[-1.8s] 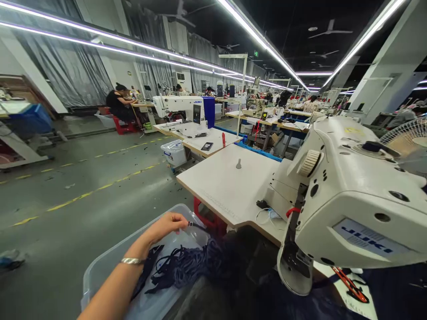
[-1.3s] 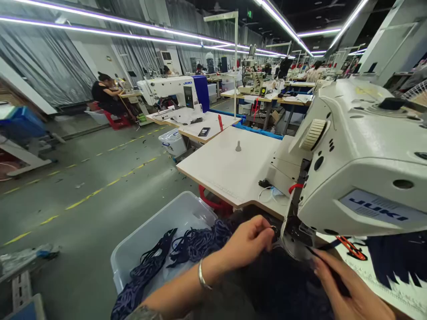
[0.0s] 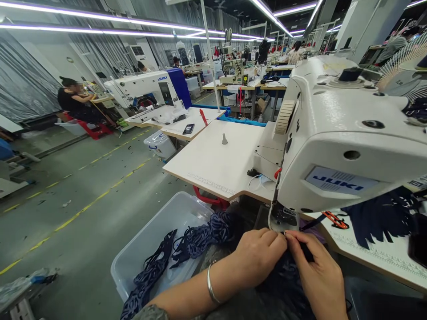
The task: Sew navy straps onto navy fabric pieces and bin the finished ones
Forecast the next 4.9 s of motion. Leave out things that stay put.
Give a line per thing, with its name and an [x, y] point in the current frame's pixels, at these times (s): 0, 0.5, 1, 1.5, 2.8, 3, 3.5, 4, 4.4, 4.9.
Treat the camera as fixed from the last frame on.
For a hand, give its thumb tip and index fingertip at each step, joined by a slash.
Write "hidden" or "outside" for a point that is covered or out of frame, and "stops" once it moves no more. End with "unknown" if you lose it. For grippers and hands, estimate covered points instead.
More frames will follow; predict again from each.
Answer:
navy patterned fabric piece with strap: [284, 280] [284, 282] [292, 284] [299, 282] [290, 284] [290, 282] [292, 284] [294, 285] [290, 276] [294, 274]
left hand: [282, 246]/[282, 249] [284, 249]/[281, 251] [281, 249]/[283, 250] [292, 258]/[290, 250] [288, 262]/[288, 262] [287, 263]/[285, 262] [295, 267]/[295, 257] [291, 260]/[292, 258] [293, 245]/[281, 238] [286, 253]/[294, 239]
right hand: [292, 239]/[287, 236] [293, 250]/[283, 237] [298, 256]/[288, 240] [305, 244]/[299, 241] [289, 253]/[283, 249] [293, 256]/[292, 253] [300, 266]/[303, 271] [296, 259]/[295, 255] [297, 237]/[296, 232] [291, 222]/[294, 217]

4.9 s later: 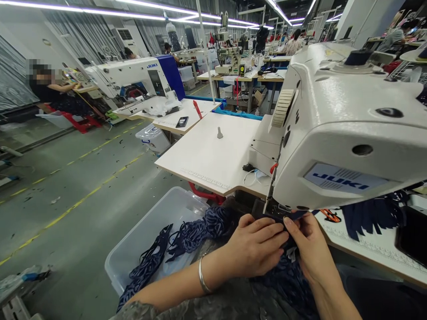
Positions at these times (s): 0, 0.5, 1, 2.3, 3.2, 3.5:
navy patterned fabric piece with strap: [287, 271] [288, 268] [288, 270] [287, 269] [288, 272] [281, 280]
left hand: [280, 249]/[289, 235] [283, 243]/[289, 230] [288, 237]/[287, 219] [287, 237]/[282, 216] [292, 244]/[286, 225] [278, 238]/[279, 238]
right hand: [286, 218]/[289, 213] [292, 208]/[290, 205] [291, 203]/[285, 198] [289, 201]/[283, 194] unknown

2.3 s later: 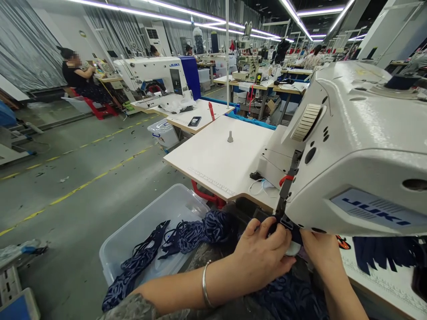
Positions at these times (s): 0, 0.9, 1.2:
navy patterned fabric piece with strap: [290, 292] [293, 297] [284, 303]
left hand: [293, 256]/[290, 233] [299, 266]/[294, 244] [284, 256]/[284, 257]

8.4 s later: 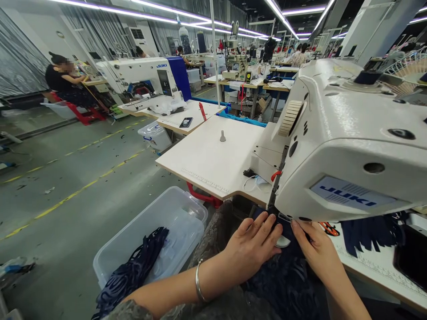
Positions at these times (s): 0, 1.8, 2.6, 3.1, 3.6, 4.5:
navy patterned fabric piece: [284, 265] [306, 280] [289, 268] [287, 266] [281, 256] [293, 269]
left hand: [279, 250]/[281, 227] [251, 227]/[250, 227] [269, 245]/[283, 235] [266, 240]/[281, 230] [264, 238]/[277, 225] [268, 237]/[279, 232]

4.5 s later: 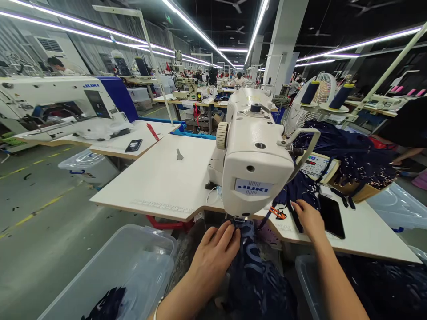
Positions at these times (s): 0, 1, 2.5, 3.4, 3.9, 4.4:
navy patterned fabric piece: [252, 265] [247, 267] [248, 265] [252, 252] [253, 251] [252, 248]
navy strap: [296, 216] [259, 218] [249, 226] hidden hidden hidden
left hand: [228, 245]/[238, 235] [237, 251]/[242, 246] [240, 252]/[249, 240] [247, 249]/[247, 230] [247, 249]/[247, 230] [250, 247]/[243, 230]
right hand: [292, 203]/[295, 206] [253, 214]/[255, 206] [251, 217]/[248, 214] [243, 203]/[244, 196] [242, 205]/[242, 197] [238, 209]/[238, 201]

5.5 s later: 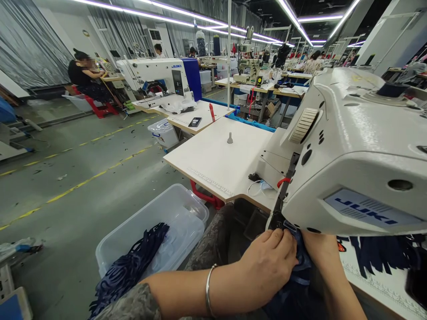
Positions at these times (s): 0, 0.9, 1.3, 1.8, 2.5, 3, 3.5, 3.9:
navy patterned fabric piece: [298, 265] [298, 267] [274, 260] [267, 252] [284, 293] [282, 302] [284, 309] [289, 309]
navy strap: hidden hidden hidden [320, 236] [292, 260] [287, 263] [288, 274] [285, 277]
left hand: [300, 263]/[294, 239] [299, 261]/[291, 236] [252, 231]/[249, 245] unknown
right hand: [295, 217]/[290, 205] [295, 212]/[290, 200] [296, 211]/[290, 198] [384, 235]/[364, 243] [303, 269]/[297, 257] [292, 272]/[286, 263] [292, 272]/[283, 269] [297, 272]/[293, 273]

